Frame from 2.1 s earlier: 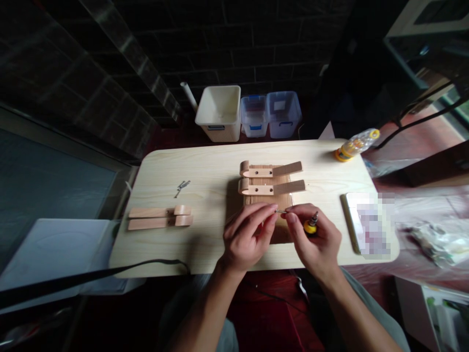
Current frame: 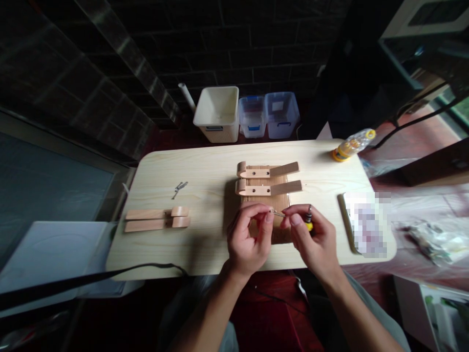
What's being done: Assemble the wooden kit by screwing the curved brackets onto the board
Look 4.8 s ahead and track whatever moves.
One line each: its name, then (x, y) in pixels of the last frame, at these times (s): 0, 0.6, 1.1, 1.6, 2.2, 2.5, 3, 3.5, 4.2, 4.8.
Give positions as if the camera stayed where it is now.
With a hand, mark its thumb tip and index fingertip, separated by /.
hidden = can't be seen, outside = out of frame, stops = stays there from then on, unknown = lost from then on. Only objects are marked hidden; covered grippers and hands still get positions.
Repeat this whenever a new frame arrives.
yellow and black stubby screwdriver: (309, 222) (307, 227) (305, 226) (304, 224) (309, 221) (318, 221) (305, 230) (307, 232) (307, 229) (315, 225)
small metal screw: (278, 213) (281, 211) (281, 212) (281, 213) (286, 214) (284, 212) (284, 218) (281, 217) (284, 219) (286, 223)
left hand: (269, 218)/(269, 211) (271, 218)/(271, 210) (275, 218)/(278, 211) (274, 220)/(281, 214) (278, 224)/(285, 218) (273, 218)/(277, 212) (276, 221)/(278, 217) (274, 222)/(278, 216) (279, 226)/(285, 217) (276, 225)/(282, 219)
right hand: (291, 218)/(287, 216) (286, 221)/(284, 217) (284, 223)/(282, 217) (282, 220)/(283, 219) (292, 214)/(293, 219) (304, 210)/(304, 224) (285, 225)/(284, 218) (286, 226)/(286, 222) (287, 223)/(287, 228) (300, 217)/(299, 226)

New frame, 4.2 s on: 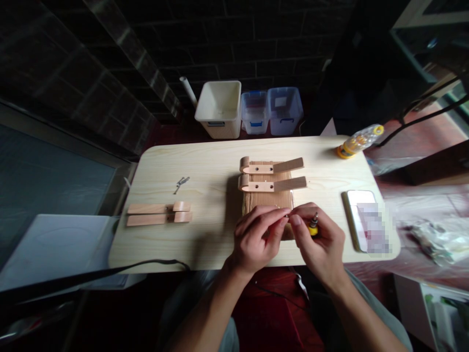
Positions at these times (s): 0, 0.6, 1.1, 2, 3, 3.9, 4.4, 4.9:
yellow and black stubby screwdriver: (313, 226) (322, 221) (321, 224) (302, 227) (320, 226) (314, 210) (318, 219) (332, 213)
cardboard board with two wooden brackets attached: (267, 198) (267, 198) (267, 198) (267, 198) (267, 198) (268, 205) (270, 214) (270, 216)
left hand: (284, 222)/(290, 213) (281, 221)/(287, 215) (272, 216)/(279, 206) (274, 216)/(278, 209) (215, 184)/(221, 178) (226, 194)/(247, 189) unknown
right hand: (292, 219)/(292, 225) (306, 213)/(305, 223) (298, 218)/(300, 209) (281, 221)/(280, 220) (337, 186)/(329, 192) (307, 196)/(303, 200) (309, 205)/(304, 209) (322, 200)/(316, 205)

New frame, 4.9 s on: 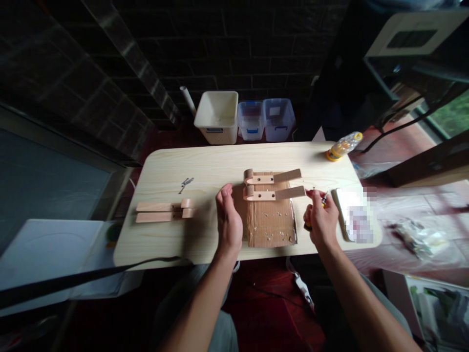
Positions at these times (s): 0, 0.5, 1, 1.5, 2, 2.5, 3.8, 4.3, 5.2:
yellow and black stubby screwdriver: (322, 203) (324, 215) (311, 206) (312, 201) (319, 211) (339, 175) (319, 163) (320, 164) (317, 169)
small metal screw: hidden (339, 180) (324, 174) (329, 168) (335, 177) (335, 158) (313, 151) (313, 155) (309, 157)
left hand: (224, 196)/(232, 188) (211, 183)/(224, 181) unknown
right hand: (314, 192)/(310, 198) (341, 183)/(335, 188) (327, 175)/(321, 180) (332, 169)/(325, 175) (339, 178)/(331, 185) (338, 159)/(329, 168) (316, 151)/(311, 157) (315, 154)/(309, 160) (310, 158)/(305, 163)

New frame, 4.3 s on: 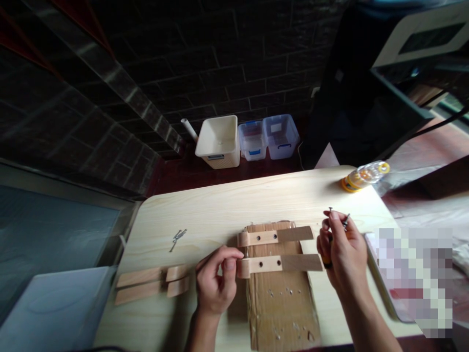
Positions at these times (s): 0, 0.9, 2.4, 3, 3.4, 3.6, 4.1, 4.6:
yellow and black stubby screwdriver: (343, 226) (340, 236) (377, 288) (364, 274) (357, 257) (354, 255) (350, 256) (328, 298)
small metal screw: (331, 210) (325, 216) (338, 257) (329, 246) (328, 233) (327, 231) (324, 232) (288, 275)
left hand: (231, 257)/(240, 260) (236, 256)/(243, 261) (195, 280)/(208, 271) (237, 268)/(240, 268) (241, 266)/(242, 267) (242, 265)/(244, 266) (243, 264)/(244, 262) (235, 274)/(237, 269)
right hand: (333, 214)/(326, 214) (327, 221)/(321, 221) (337, 273)/(336, 264) (332, 264)/(331, 255) (334, 245)/(328, 240) (332, 243)/(326, 237) (330, 243)/(323, 238) (297, 288)/(292, 282)

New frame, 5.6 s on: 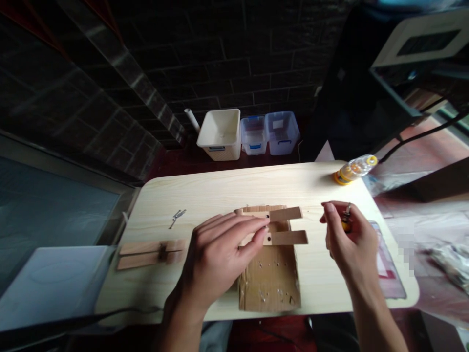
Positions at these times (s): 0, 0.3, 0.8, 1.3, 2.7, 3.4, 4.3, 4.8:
yellow and black stubby screwdriver: (346, 221) (333, 219) (332, 216) (333, 219) (333, 218) (331, 219) (330, 219) (329, 213)
small metal screw: (323, 204) (314, 206) (313, 203) (315, 207) (315, 207) (313, 208) (312, 208) (315, 207)
left hand: (260, 233)/(268, 226) (270, 232)/(275, 236) (273, 256)/(282, 255) (266, 256)/(271, 249) (269, 245)/(275, 239) stops
right hand: (328, 209)/(323, 211) (320, 209)/(315, 215) (319, 204)/(314, 211) (321, 208)/(315, 215) (321, 208)/(315, 215) (318, 209)/(314, 218) (318, 209)/(313, 214) (321, 209)/(312, 210)

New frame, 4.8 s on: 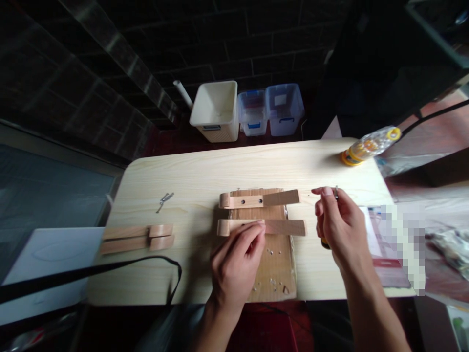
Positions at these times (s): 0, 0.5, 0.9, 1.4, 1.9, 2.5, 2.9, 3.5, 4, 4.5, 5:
yellow and black stubby screwdriver: (335, 198) (331, 207) (327, 211) (344, 210) (333, 218) (307, 245) (281, 240) (276, 238) (278, 236) stops
small metal screw: (318, 191) (309, 195) (305, 199) (320, 195) (308, 207) (275, 226) (259, 227) (255, 226) stops
left hand: (260, 234)/(266, 229) (260, 234)/(266, 231) (260, 234)/(266, 232) (261, 234)/(266, 232) (260, 235)/(267, 231) (261, 235)/(260, 228) stops
right hand: (326, 193)/(314, 195) (313, 197)/(307, 196) (305, 202)/(302, 199) (319, 199)/(317, 199) (305, 212)/(311, 212) (282, 236)/(281, 235) (269, 238)/(263, 234) (267, 235)/(262, 235) (270, 236)/(263, 236) (268, 240)/(266, 241) (266, 235)/(267, 239)

